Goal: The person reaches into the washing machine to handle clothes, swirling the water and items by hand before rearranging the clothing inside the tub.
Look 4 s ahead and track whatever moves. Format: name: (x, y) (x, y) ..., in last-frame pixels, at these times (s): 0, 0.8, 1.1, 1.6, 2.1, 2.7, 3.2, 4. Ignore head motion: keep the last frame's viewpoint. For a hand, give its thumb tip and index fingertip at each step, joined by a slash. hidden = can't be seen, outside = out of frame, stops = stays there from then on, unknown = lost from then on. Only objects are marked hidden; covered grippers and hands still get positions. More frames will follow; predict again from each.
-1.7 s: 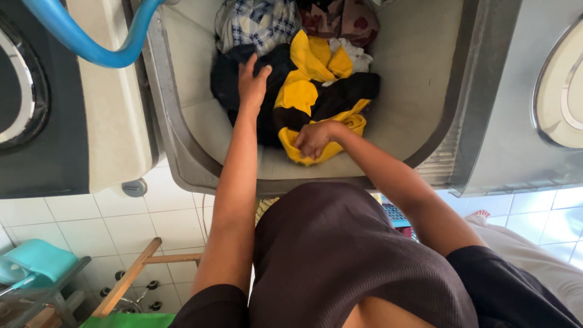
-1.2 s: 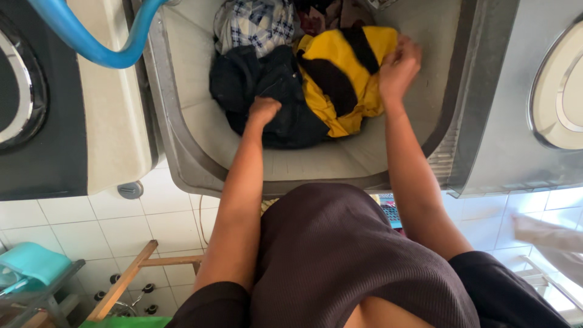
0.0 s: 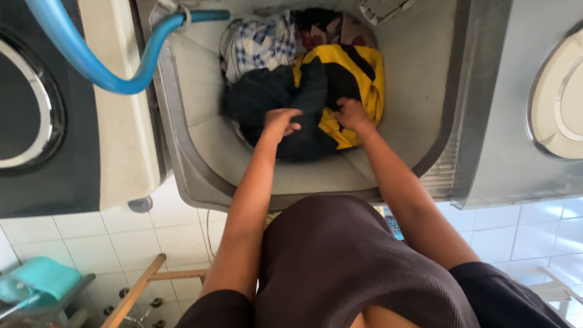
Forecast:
yellow and black garment: (348, 87) (350, 81) (349, 76) (345, 78) (343, 77) (339, 77) (340, 78) (334, 75)
left hand: (296, 112)/(297, 112) (282, 81)/(276, 70) (294, 74)/(290, 65) (279, 90)/(280, 87) (284, 93)/(284, 92) (283, 98)/(284, 95) (287, 102)/(288, 99) (283, 110)/(283, 106)
right hand: (335, 114)/(339, 102) (323, 112)/(328, 103) (323, 108)/(328, 98) (317, 107)/(321, 101) (316, 106)/(317, 103) (316, 110)/(315, 105) (321, 107)/(319, 106) (329, 124)/(339, 108)

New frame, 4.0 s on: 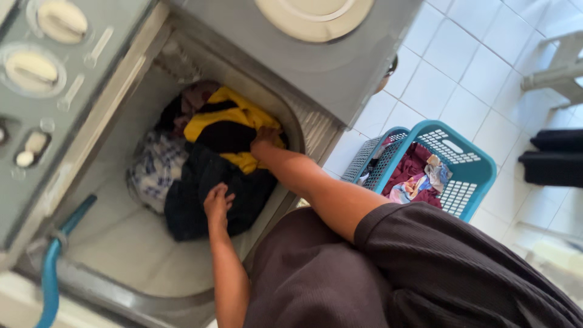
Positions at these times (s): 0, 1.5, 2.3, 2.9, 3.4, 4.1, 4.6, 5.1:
yellow and black garment: (232, 128) (247, 119) (224, 135) (227, 116) (233, 116) (230, 114) (234, 112) (224, 106)
dark trousers: (214, 193) (216, 179) (215, 190) (216, 180) (219, 185) (219, 179) (225, 178) (211, 179)
left hand: (225, 186)/(225, 182) (241, 185)/(239, 182) (262, 191)/(259, 187) (250, 195)/(245, 187) (262, 205)/(252, 198) (248, 179)/(253, 175) (221, 186)/(229, 185) (248, 171)/(249, 168)
right hand: (265, 160)/(262, 141) (263, 131)/(265, 118) (201, 113)/(195, 105) (236, 139)/(239, 137) (254, 165)/(253, 158) (246, 159)/(240, 152) (232, 170)/(229, 167) (252, 187)/(256, 184)

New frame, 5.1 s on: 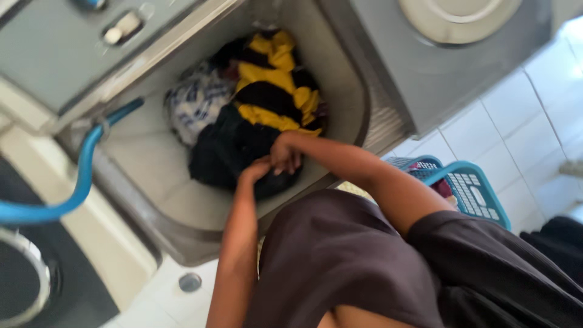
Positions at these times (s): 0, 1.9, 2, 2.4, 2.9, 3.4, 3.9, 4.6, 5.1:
yellow and black garment: (275, 87) (237, 100) (246, 99) (264, 74) (256, 84) stops
dark trousers: (239, 153) (248, 160) (248, 156) (243, 139) (241, 148) stops
left hand: (277, 158)/(277, 154) (259, 156)/(251, 152) (263, 152)/(254, 144) (274, 143)/(260, 129) (271, 137)/(266, 129) (266, 129)/(255, 125) (247, 127)/(244, 122) (272, 159)/(255, 145) (283, 166)/(280, 149)
right hand: (277, 175)/(279, 172) (246, 143)/(240, 147) (264, 100)/(261, 96) (295, 60)/(297, 51) (269, 121)/(273, 120) (264, 103)/(259, 99) (278, 100)/(280, 98) (307, 144)/(296, 135) (303, 109)/(301, 106)

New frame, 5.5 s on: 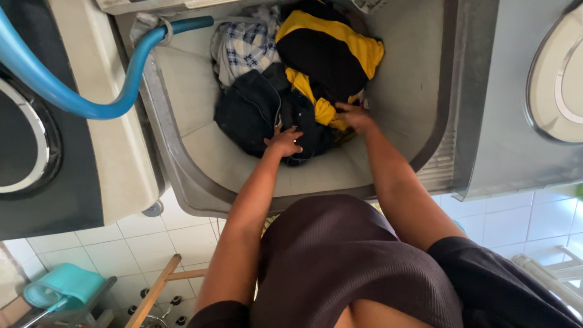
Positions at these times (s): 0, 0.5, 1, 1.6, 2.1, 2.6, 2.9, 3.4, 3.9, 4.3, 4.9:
yellow and black garment: (328, 62) (332, 65) (326, 90) (326, 99) (320, 104) (323, 101) (318, 102) (315, 103) (316, 101) (319, 94) (338, 99)
dark trousers: (269, 114) (271, 117) (260, 121) (254, 112) stops
left hand: (300, 151)/(301, 133) (272, 98)/(263, 89) (297, 129)/(294, 112) (296, 155)/(290, 153) (294, 144)/(287, 131) (303, 121)/(291, 102) (306, 140)/(297, 118) (304, 135)/(299, 122) (307, 140)/(298, 123) (334, 158)/(341, 153) (305, 139)/(301, 114)
right hand: (336, 115)/(337, 105) (293, 114)/(288, 108) (289, 160)/(284, 158) (320, 141)/(301, 113) (324, 138)/(320, 133) (328, 145)/(315, 131) (329, 155)/(320, 142) (322, 129)/(304, 116) (357, 109)/(356, 97) (304, 138)/(294, 129) (363, 107)/(374, 100)

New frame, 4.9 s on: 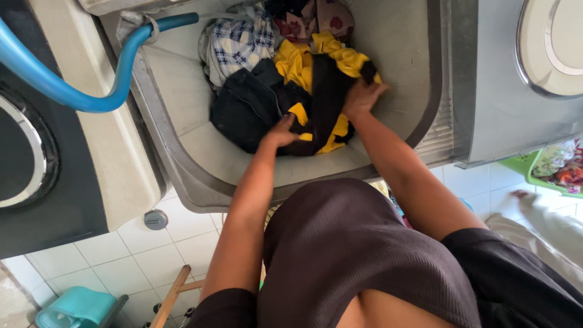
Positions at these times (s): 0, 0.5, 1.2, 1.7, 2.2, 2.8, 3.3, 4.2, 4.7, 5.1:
yellow and black garment: (326, 91) (325, 87) (327, 85) (321, 84) (326, 81) (321, 81) (321, 81) (314, 80) (316, 79) (314, 87)
dark trousers: (253, 109) (256, 112) (262, 111) (265, 113) (263, 111) (261, 113) (268, 113) (263, 115) (262, 114) (248, 115)
left hand: (297, 135)/(292, 111) (305, 139)/(310, 133) (298, 159)/(309, 147) (279, 157)/(281, 133) (291, 166)/(291, 147) (308, 124)/(306, 113) (253, 90)/(244, 81) (285, 133)/(281, 121) (282, 127)/(271, 122) (277, 131)/(266, 124)
right hand: (353, 98)/(362, 90) (327, 134)/(330, 110) (315, 117)/(306, 96) (354, 115)/(355, 102) (317, 127)/(309, 107) (322, 95)/(319, 86) (292, 111)/(285, 103) (342, 84)/(353, 48) (308, 114)/(313, 101) (280, 161)/(276, 152)

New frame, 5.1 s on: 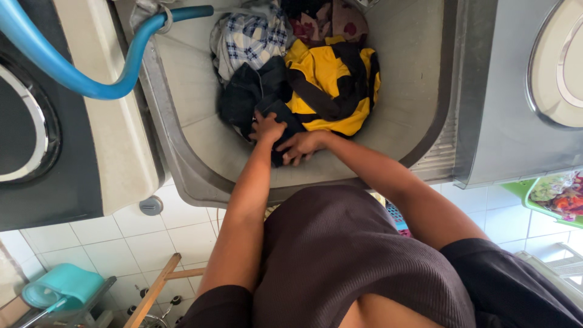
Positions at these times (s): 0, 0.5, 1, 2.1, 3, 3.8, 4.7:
yellow and black garment: (332, 87) (333, 76) (341, 74) (326, 75) (337, 72) (336, 80) (372, 70)
dark trousers: (260, 105) (272, 110) (277, 101) (258, 91) (275, 95) (264, 115) (264, 115)
left hand: (286, 125)/(276, 117) (283, 135)/(270, 133) (328, 118)/(332, 107) (295, 96)/(286, 90) (308, 107)/(303, 99) (299, 83)/(299, 67) (292, 122)/(281, 108)
right hand: (287, 156)/(282, 147) (357, 90)/(378, 64) (344, 108)/(359, 83) (297, 138)/(295, 126) (330, 88)/(336, 71) (319, 108)/(326, 100) (346, 110)/(349, 105)

